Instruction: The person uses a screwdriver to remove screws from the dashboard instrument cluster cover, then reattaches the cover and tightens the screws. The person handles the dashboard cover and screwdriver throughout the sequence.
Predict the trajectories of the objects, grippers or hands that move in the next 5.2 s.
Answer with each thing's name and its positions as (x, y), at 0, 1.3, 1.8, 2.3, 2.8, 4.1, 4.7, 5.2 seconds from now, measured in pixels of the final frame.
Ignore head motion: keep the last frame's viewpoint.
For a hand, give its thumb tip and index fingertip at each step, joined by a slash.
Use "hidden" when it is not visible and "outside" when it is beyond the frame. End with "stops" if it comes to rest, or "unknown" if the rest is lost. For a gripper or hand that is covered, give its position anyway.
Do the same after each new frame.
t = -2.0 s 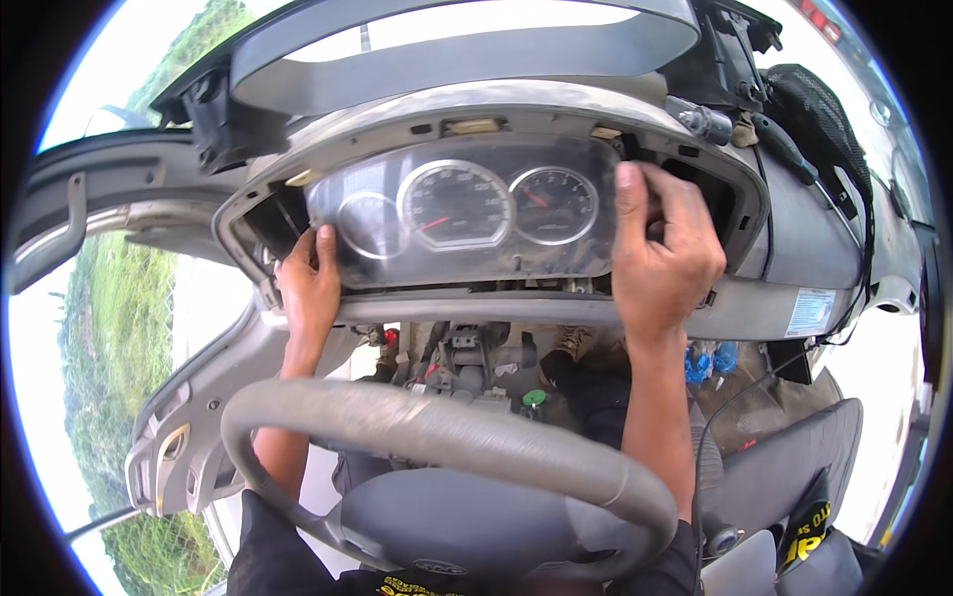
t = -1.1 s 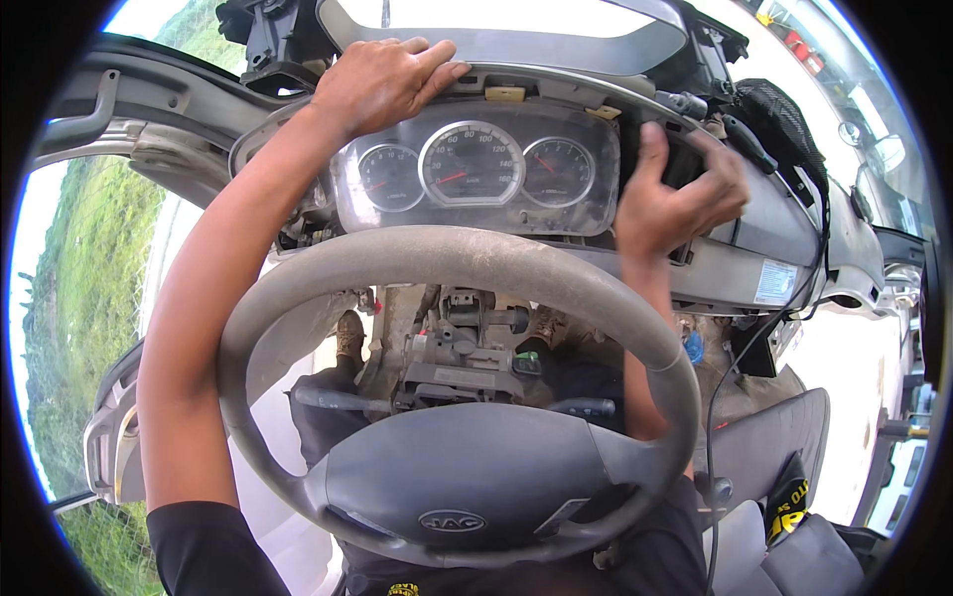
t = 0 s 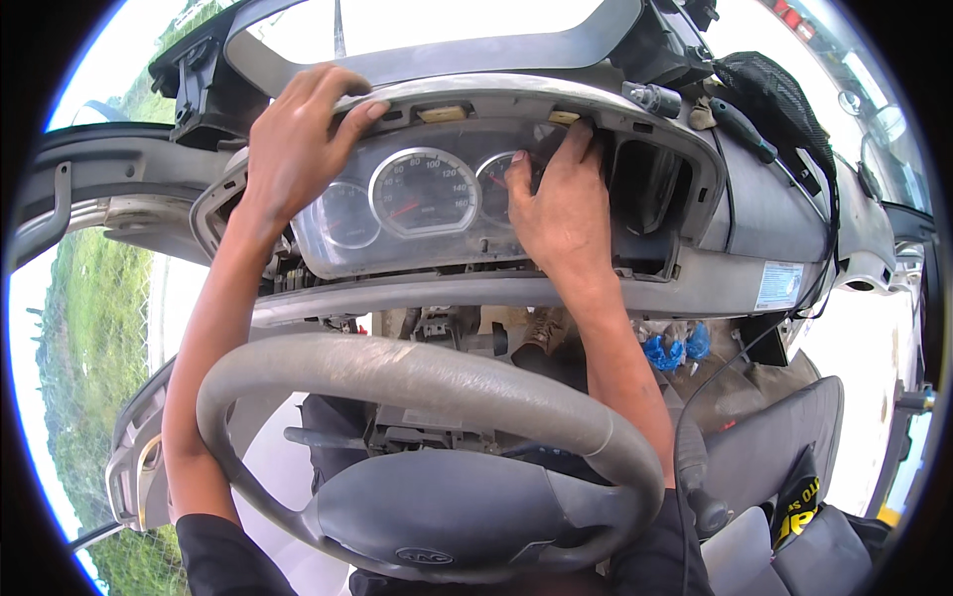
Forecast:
instrument cluster with three gauges: (438, 201) (419, 202) (418, 204) (422, 204) (427, 204) (422, 214) (428, 205) (429, 209)
left hand: (369, 95)/(346, 85) (276, 170)/(280, 189) (259, 180)/(269, 184) (244, 180)/(268, 176) (260, 172)/(282, 155) (255, 165)/(280, 167) (260, 172)/(291, 153) (295, 186)/(284, 179)
right hand: (518, 154)/(580, 125) (528, 123)/(549, 136) (534, 153)/(555, 142) (530, 126)/(574, 123) (540, 121)/(582, 113) (569, 103)/(561, 110) (542, 131)/(572, 118) (561, 127)/(568, 114)

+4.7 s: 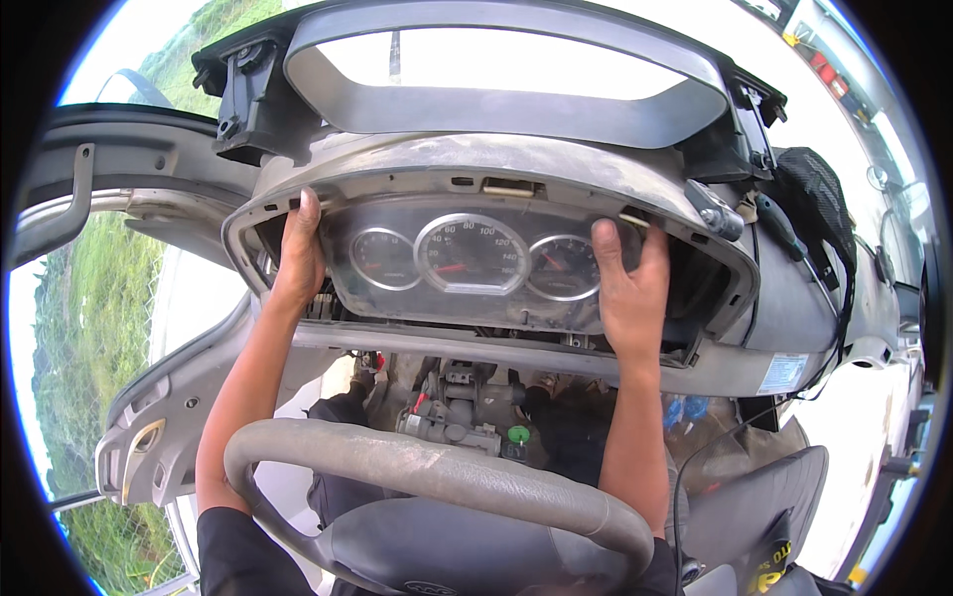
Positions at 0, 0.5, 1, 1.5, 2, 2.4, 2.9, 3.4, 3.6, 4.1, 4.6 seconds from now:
left hand: (297, 194)/(330, 173) (331, 211)/(318, 197) (335, 200)/(326, 172) (350, 203)/(341, 182) (354, 205)/(342, 192) (361, 239)/(358, 240) (360, 232)/(356, 235) (396, 332)/(379, 331) (470, 332)/(473, 316) (506, 375)/(490, 333) (499, 387)/(504, 335)
right hand: (601, 219)/(626, 198) (617, 211)/(623, 194) (623, 207)/(626, 203) (601, 207)/(639, 190) (599, 230)/(649, 220) (587, 253)/(645, 230) (503, 368)/(522, 338) (530, 401)/(528, 404) (530, 378)/(533, 365) (498, 366)/(490, 352) (517, 365)/(504, 348)

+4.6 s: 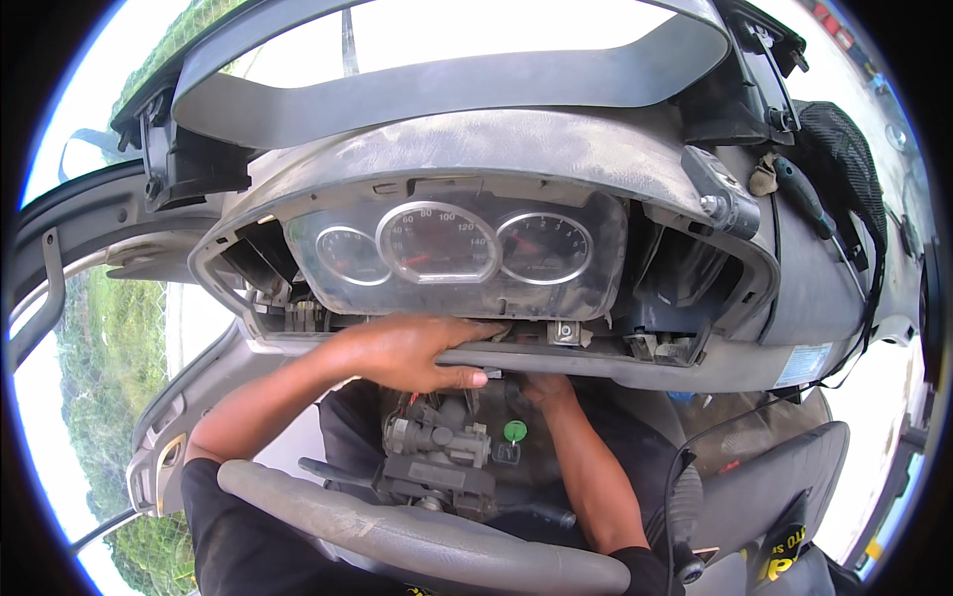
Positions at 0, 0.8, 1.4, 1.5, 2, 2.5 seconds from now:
left hand: (485, 386)/(494, 324) (500, 385)/(483, 327) (495, 384)/(483, 327) (497, 384)/(483, 328) (471, 381)/(478, 330) (468, 373)/(472, 337)
right hand: (518, 348)/(505, 328) (513, 342)/(504, 325) (509, 341)/(501, 323) (512, 343)/(504, 325) (492, 350)/(485, 328) (492, 344)/(491, 343)

